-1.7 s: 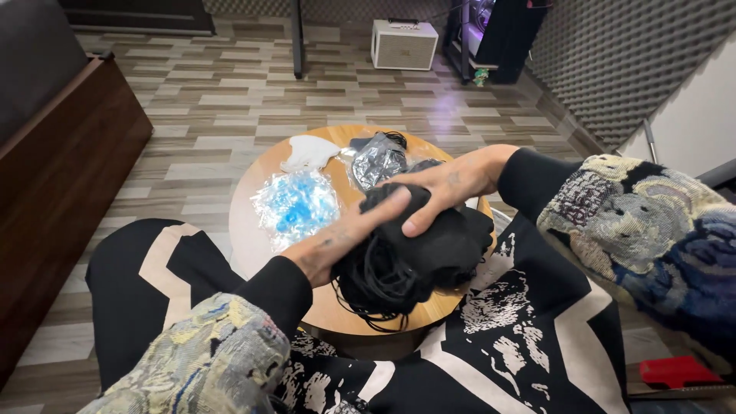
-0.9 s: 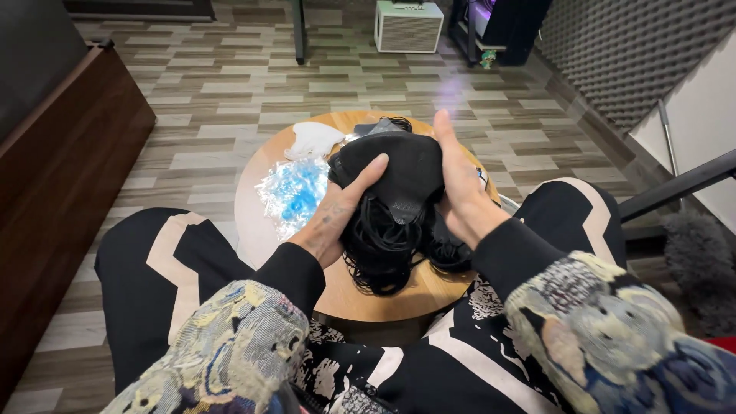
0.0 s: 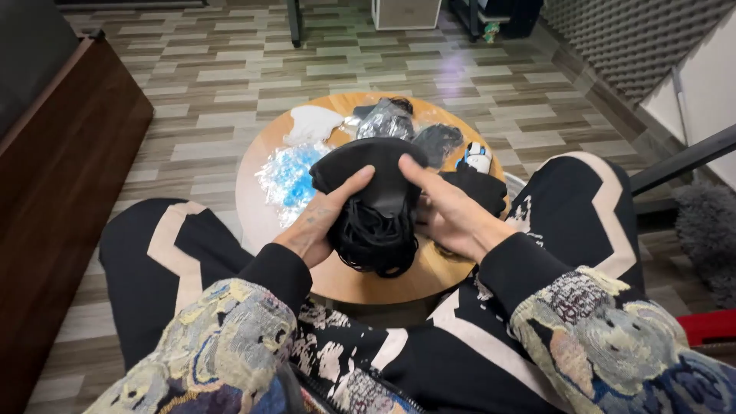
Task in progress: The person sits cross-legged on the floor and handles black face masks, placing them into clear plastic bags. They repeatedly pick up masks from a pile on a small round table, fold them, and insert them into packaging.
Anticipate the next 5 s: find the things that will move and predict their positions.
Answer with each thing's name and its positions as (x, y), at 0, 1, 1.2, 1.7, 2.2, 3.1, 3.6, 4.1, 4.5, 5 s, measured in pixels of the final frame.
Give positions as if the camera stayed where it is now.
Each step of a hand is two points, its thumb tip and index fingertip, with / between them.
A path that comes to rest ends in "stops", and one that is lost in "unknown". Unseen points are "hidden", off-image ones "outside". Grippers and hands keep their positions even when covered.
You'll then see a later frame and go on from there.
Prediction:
stack of black face masks: (371, 198) (392, 213) (393, 211) (386, 205) (362, 234) stops
black face mask: hidden hidden hidden hidden hidden (401, 189) (350, 185) (308, 195) (313, 198) (326, 202)
left hand: (388, 160)/(357, 164) (403, 188)/(346, 207) (406, 190)/(346, 210) (404, 198)/(355, 211) (329, 195)/(298, 194) (328, 197)/(321, 193) (334, 164)/(337, 161) (303, 186)/(296, 194) (309, 189)/(301, 197) (322, 190)/(314, 191)
right hand: (402, 156)/(413, 175) (404, 176)/(438, 192) (402, 175)/(437, 194) (392, 172)/(430, 196) (417, 191)/(440, 172) (437, 166)/(443, 158) (374, 151)/(376, 141) (413, 185)/(423, 164) (415, 185)/(425, 166) (426, 172)/(433, 167)

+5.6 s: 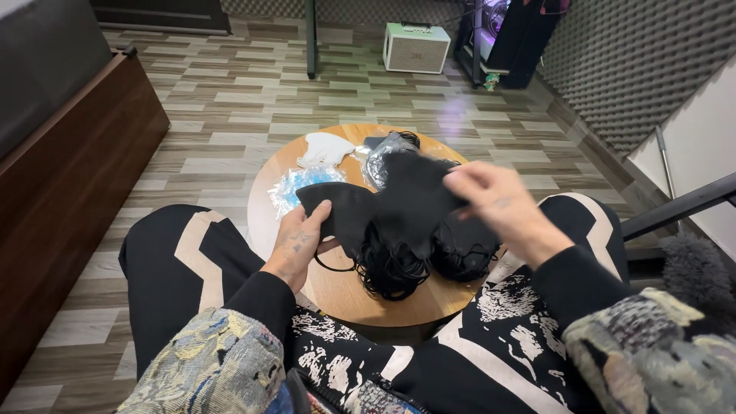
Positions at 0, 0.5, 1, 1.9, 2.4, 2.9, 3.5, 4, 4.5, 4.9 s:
black face mask: (342, 212) (350, 212) (373, 214) (334, 213) (345, 216) (346, 209) (355, 219) (366, 223) (375, 220) (367, 214)
black face mask: (414, 200) (364, 217) hidden hidden hidden hidden hidden hidden hidden hidden
black face mask: hidden hidden hidden hidden hidden (466, 193) (363, 222) hidden hidden hidden
left hand: (333, 196)/(335, 200) (345, 193)/(356, 206) (333, 180)/(346, 175) (328, 198)/(328, 213) (340, 203)/(340, 220) (339, 192)/(343, 209) (360, 204)/(363, 218) (350, 189)/(366, 212) (335, 185)/(348, 177) (359, 198)/(372, 207)
right hand: (446, 177)/(444, 175) (382, 195)/(394, 187) (402, 189)/(389, 191) (406, 192)/(411, 186) (420, 213)/(431, 193) (487, 172)/(489, 168) (382, 197)/(390, 195) (392, 196)/(390, 192) (401, 193)/(386, 202) (386, 183)/(375, 189)

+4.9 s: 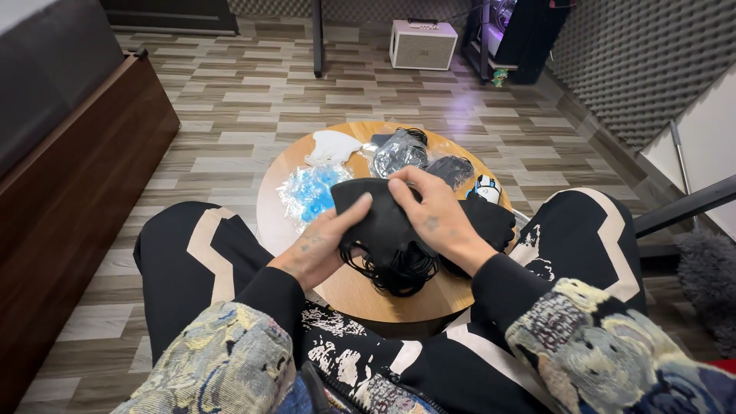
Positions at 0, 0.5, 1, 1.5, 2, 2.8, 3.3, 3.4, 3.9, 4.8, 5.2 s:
black face mask: (375, 212) (346, 211) (360, 212) (356, 205) (368, 209) (386, 209) (383, 202) (379, 201) (358, 195) stops
black face mask: hidden hidden hidden (456, 201) (384, 212) hidden hidden hidden hidden hidden hidden
black face mask: hidden hidden hidden hidden hidden hidden hidden hidden hidden (464, 201) (389, 212)
left hand: (367, 195)/(379, 205) (340, 194)/(341, 208) (355, 195)/(354, 210) (347, 187)/(349, 201) (368, 192)/(373, 206) (344, 171)/(351, 168) (368, 175)/(380, 187) (382, 188)/(384, 205) (353, 191)/(355, 204) (351, 190)/(353, 205) (367, 197)/(366, 212)
right hand: (393, 181)/(383, 186) (431, 210)/(437, 194) (430, 216)/(442, 194) (474, 180)/(476, 177) (399, 188)/(410, 186) (403, 182)/(397, 189) (393, 168)/(390, 174) (391, 165)/(388, 172) (423, 218)/(431, 193) (481, 177)/(485, 172) (407, 185)/(413, 184)

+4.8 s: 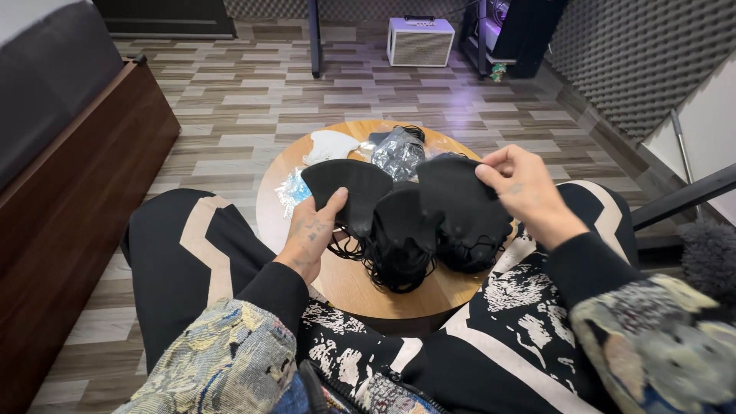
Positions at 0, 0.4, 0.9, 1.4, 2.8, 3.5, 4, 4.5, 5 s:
black face mask: (351, 191) (355, 191) (371, 199) (388, 202) (356, 199) (354, 197) (360, 193) (378, 202) (387, 207)
black face mask: (460, 195) (384, 207) (383, 206) hidden hidden hidden hidden hidden hidden
black face mask: hidden hidden hidden hidden hidden (454, 193) (375, 218) (385, 212) hidden
left hand: (346, 187)/(349, 202) (362, 193)/(362, 208) (342, 158)/(376, 184) (353, 169)/(354, 158) (353, 193)/(354, 205) (349, 192)/(349, 202) (361, 202)/(363, 202) (342, 167)/(370, 190) (351, 172)/(353, 169)
right hand: (476, 171)/(480, 166) (401, 180)/(408, 179) (397, 177)/(407, 173) (403, 181)/(399, 180) (418, 217)/(426, 191) (468, 168)/(470, 164) (389, 189)/(400, 188) (400, 183)/(411, 181) (406, 179)/(401, 178)

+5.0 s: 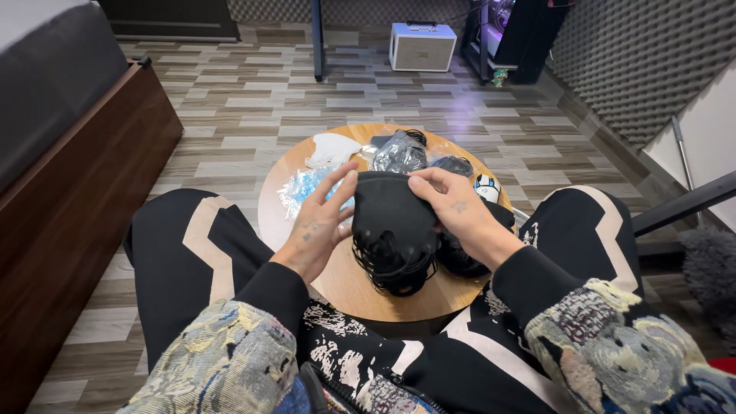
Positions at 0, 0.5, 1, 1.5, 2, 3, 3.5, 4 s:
black face mask: (391, 208) (383, 212) (365, 207) (366, 206) (361, 204) (374, 201) (385, 204) (381, 210)
black face mask: hidden hidden hidden hidden (433, 193) (387, 211) hidden hidden
left hand: (357, 172)/(358, 170) (343, 169)/(358, 170) (360, 197)/(358, 208) (359, 198)/(357, 206) (354, 195)/(352, 205) (349, 157)/(367, 183) (353, 163)/(351, 162) (345, 168)/(357, 164)
right hand: (410, 180)/(406, 180) (404, 181)/(391, 190) (416, 186)/(412, 184) (425, 208)/(435, 195) (455, 170)/(450, 167) (398, 185)/(407, 184) (402, 176)/(398, 183) (393, 177)/(389, 191)

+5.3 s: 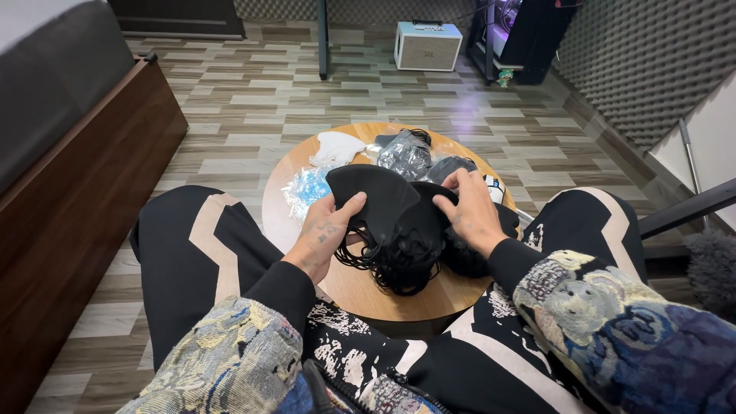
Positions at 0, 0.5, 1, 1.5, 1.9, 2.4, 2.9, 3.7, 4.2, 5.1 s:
black face mask: (374, 198) (361, 193) (368, 194) (381, 201) (382, 203) (391, 208) (390, 205) (364, 201) (359, 196) (370, 200)
black face mask: hidden (464, 201) (392, 205) (391, 203) hidden hidden hidden hidden hidden hidden
black face mask: hidden hidden hidden hidden hidden hidden hidden hidden (433, 197) (390, 206)
left hand: (366, 193)/(368, 194) (352, 188)/(352, 191) (378, 187)/(379, 192) (379, 178)/(387, 194) (372, 182)/(379, 193) (355, 173)/(359, 167) (377, 176)/(379, 184) (363, 193)/(357, 204) (354, 189)/(352, 200) (381, 194)/(379, 203)
right hand: (436, 200)/(445, 190) (477, 175)/(479, 172) (404, 176)/(413, 176) (404, 174)/(413, 178) (401, 169)/(405, 173) (412, 180)/(403, 193) (408, 165)/(400, 181) (425, 208)/(434, 196) (450, 173)/(447, 165) (393, 185)/(401, 177)

